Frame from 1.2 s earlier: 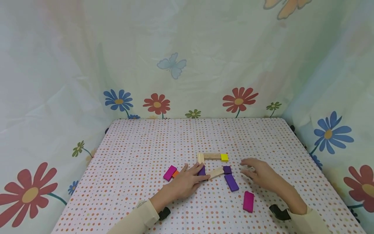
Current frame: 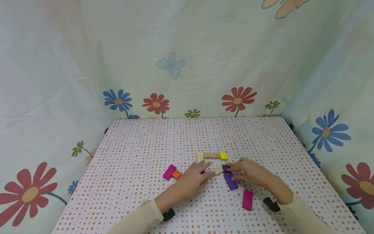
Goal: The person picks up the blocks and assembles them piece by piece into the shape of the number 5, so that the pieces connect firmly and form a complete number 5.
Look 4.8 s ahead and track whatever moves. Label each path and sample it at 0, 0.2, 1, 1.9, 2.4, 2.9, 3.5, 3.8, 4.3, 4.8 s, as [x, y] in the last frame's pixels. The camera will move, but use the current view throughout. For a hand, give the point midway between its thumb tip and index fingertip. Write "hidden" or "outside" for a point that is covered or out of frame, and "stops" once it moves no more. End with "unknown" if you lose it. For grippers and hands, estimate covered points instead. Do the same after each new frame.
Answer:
magenta rectangular block: [248, 200] [248, 200] [248, 198] [235, 201] [235, 200] [234, 199] stops
left hand: [220, 178] [235, 189] [253, 213] [240, 197] [241, 208] [238, 206] [237, 203] [237, 204] [229, 187] [195, 161]

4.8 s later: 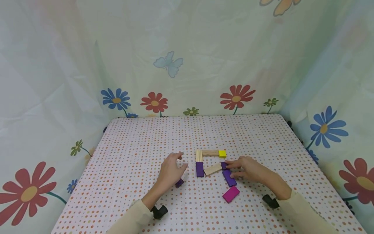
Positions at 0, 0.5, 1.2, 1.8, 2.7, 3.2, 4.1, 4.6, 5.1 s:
magenta rectangular block: [168, 170] [168, 170] [168, 169] [168, 166] [199, 197] [202, 202] [207, 201] [216, 203] [218, 204]
left hand: [194, 159] [177, 168] [176, 173] [176, 169] [206, 201] [208, 204] [210, 202] [218, 203] [221, 202]

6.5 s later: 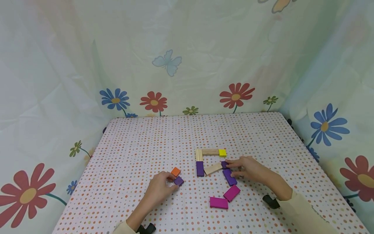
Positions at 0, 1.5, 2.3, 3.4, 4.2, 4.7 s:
small purple square block: [179, 181] [195, 191] [204, 200] stops
left hand: [185, 185] [202, 195] [212, 203] [195, 173] [185, 173] [185, 173]

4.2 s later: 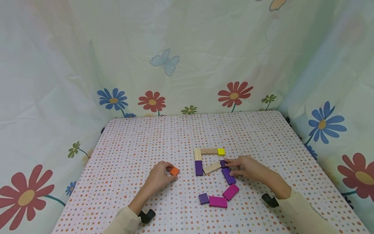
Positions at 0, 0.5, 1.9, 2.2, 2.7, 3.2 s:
small orange square block: [174, 171] [175, 171] [192, 191] [193, 191] stops
left hand: [184, 173] [184, 173] [201, 194] [201, 193] [203, 191] [204, 191]

